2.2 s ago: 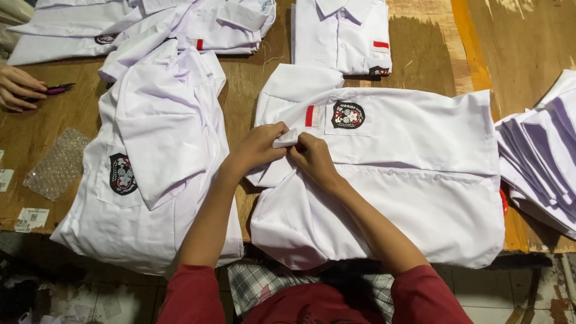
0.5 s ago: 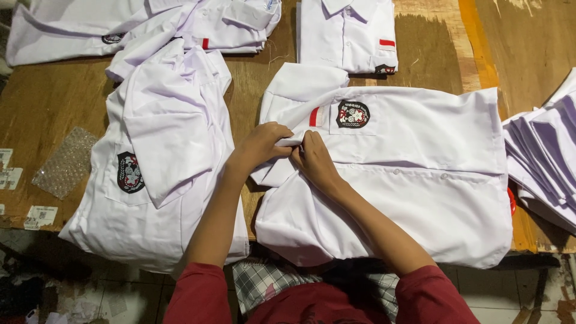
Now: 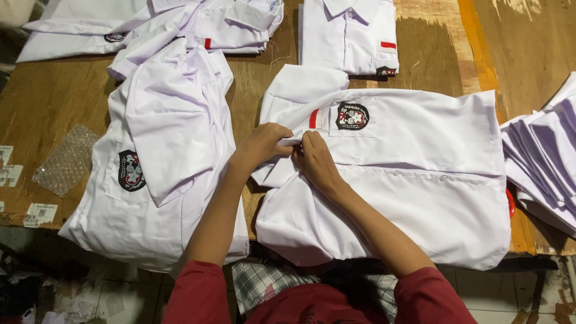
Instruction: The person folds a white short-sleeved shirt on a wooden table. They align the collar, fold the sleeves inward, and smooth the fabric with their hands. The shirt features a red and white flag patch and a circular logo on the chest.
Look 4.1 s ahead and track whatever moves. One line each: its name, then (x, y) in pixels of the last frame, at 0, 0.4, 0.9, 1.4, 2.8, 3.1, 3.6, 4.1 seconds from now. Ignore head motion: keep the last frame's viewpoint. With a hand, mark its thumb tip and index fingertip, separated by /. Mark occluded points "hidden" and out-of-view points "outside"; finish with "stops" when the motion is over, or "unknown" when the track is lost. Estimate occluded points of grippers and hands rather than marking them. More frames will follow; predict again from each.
left hand: (296, 152)/(283, 148) (293, 150)/(288, 144) (296, 150)/(291, 146) (288, 145)/(289, 128) (293, 137)/(292, 123) (289, 135)/(290, 123) (290, 140)/(279, 121) (286, 158)/(278, 160)
right hand: (296, 148)/(301, 148) (300, 144)/(305, 146) (302, 148)/(303, 146) (299, 142)/(294, 141) (296, 147)/(297, 143) (296, 145)/(295, 143) (297, 143)/(295, 139) (290, 147)/(287, 141)

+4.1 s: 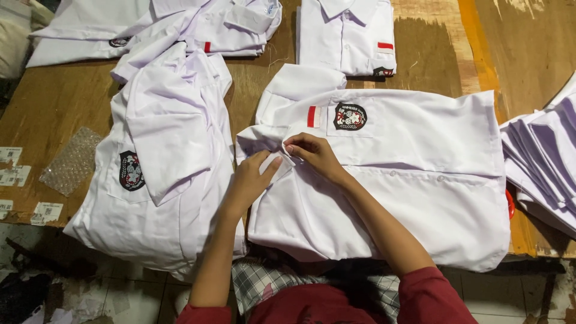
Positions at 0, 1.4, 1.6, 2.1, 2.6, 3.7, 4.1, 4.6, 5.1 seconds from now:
white short-sleeved shirt with flag patch and logo: (377, 168) (378, 172) (376, 172) (376, 172) (374, 172) (359, 178) (359, 179) (354, 177) (353, 176)
left hand: (282, 160)/(274, 162) (252, 142)/(256, 159) (256, 143)/(254, 159) (270, 175)/(262, 174) (269, 173)/(264, 172) (242, 195)/(234, 187) (239, 192)/(234, 198) (239, 188)/(224, 190) (234, 182)/(218, 179)
right hand: (287, 148)/(284, 143) (274, 148)/(277, 157) (289, 156)/(280, 161) (280, 162)/(260, 175) (278, 165)/(271, 163) (239, 148)/(234, 139) (235, 134)/(251, 140) (246, 111)/(247, 117) (264, 231)/(247, 217)

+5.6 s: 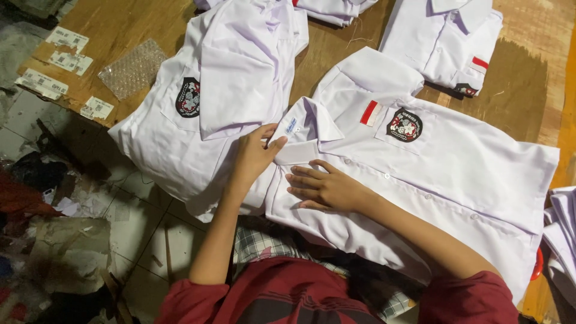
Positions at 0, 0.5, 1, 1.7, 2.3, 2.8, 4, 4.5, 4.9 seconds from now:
left hand: (285, 138)/(275, 126) (276, 138)/(275, 125) (297, 115)/(310, 98) (300, 106)/(310, 107) (302, 107)/(313, 108) (318, 110)/(297, 109) (320, 99)/(317, 86) (310, 133)/(319, 112) (309, 133)/(319, 111)
right hand: (299, 207)/(290, 190) (306, 206)/(292, 194) (317, 172)/(313, 163) (320, 134)/(316, 114) (314, 127)/(316, 111) (273, 165)/(269, 142) (299, 163)/(293, 145) (317, 158)/(316, 140) (327, 141)/(323, 133)

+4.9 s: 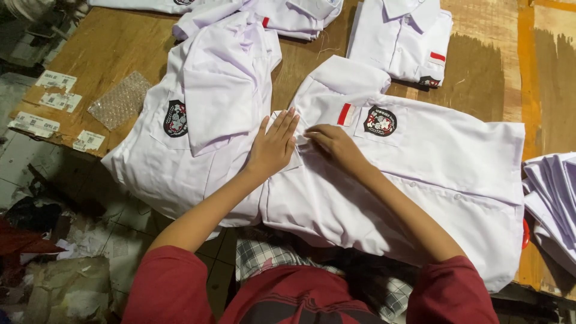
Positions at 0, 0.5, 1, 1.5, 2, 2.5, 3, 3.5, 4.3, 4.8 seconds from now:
left hand: (293, 137)/(300, 115) (253, 142)/(257, 130) (256, 156)/(257, 156) (253, 155)/(251, 154) (301, 135)/(297, 111) (296, 134)/(298, 112) (297, 134)/(300, 113) (306, 148)/(311, 129) (309, 147)/(312, 133) (331, 161)/(328, 156)
right hand: (310, 142)/(306, 135) (303, 146)/(296, 141) (272, 161)/(272, 157) (267, 163)/(263, 138) (298, 138)/(288, 116) (313, 160)/(305, 136) (326, 229)/(313, 208) (361, 193)/(353, 171) (379, 188)/(382, 202) (343, 164)/(343, 161)

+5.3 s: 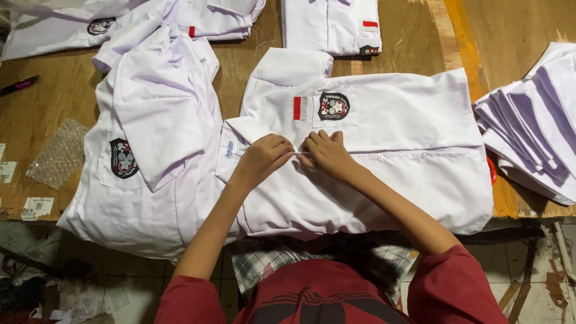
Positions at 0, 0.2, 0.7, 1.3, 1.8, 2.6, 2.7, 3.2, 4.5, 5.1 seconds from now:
left hand: (292, 154)/(289, 152) (292, 154)/(289, 152) (293, 158)/(291, 154) (296, 164)/(296, 161) (297, 163)/(299, 161) (295, 163)/(293, 163) (294, 162)/(292, 161) (295, 159)/(293, 155) (295, 154)/(294, 152) (297, 154)/(294, 150)

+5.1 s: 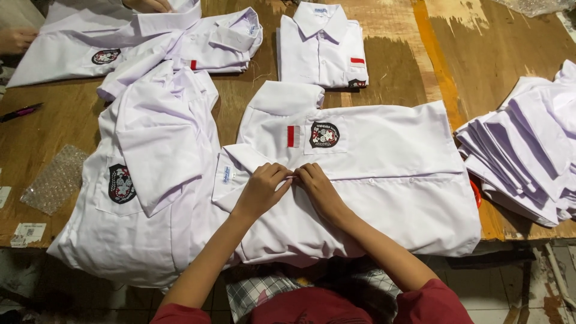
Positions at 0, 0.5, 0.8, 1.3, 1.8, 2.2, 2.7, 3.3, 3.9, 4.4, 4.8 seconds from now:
right hand: (294, 180)/(295, 177) (295, 181)/(295, 176) (296, 180)/(295, 179) (297, 180)/(296, 180) (295, 179)/(296, 178) (298, 180)/(301, 181) (299, 180)/(302, 183) (304, 181)/(305, 184) (299, 183)/(302, 183) stops

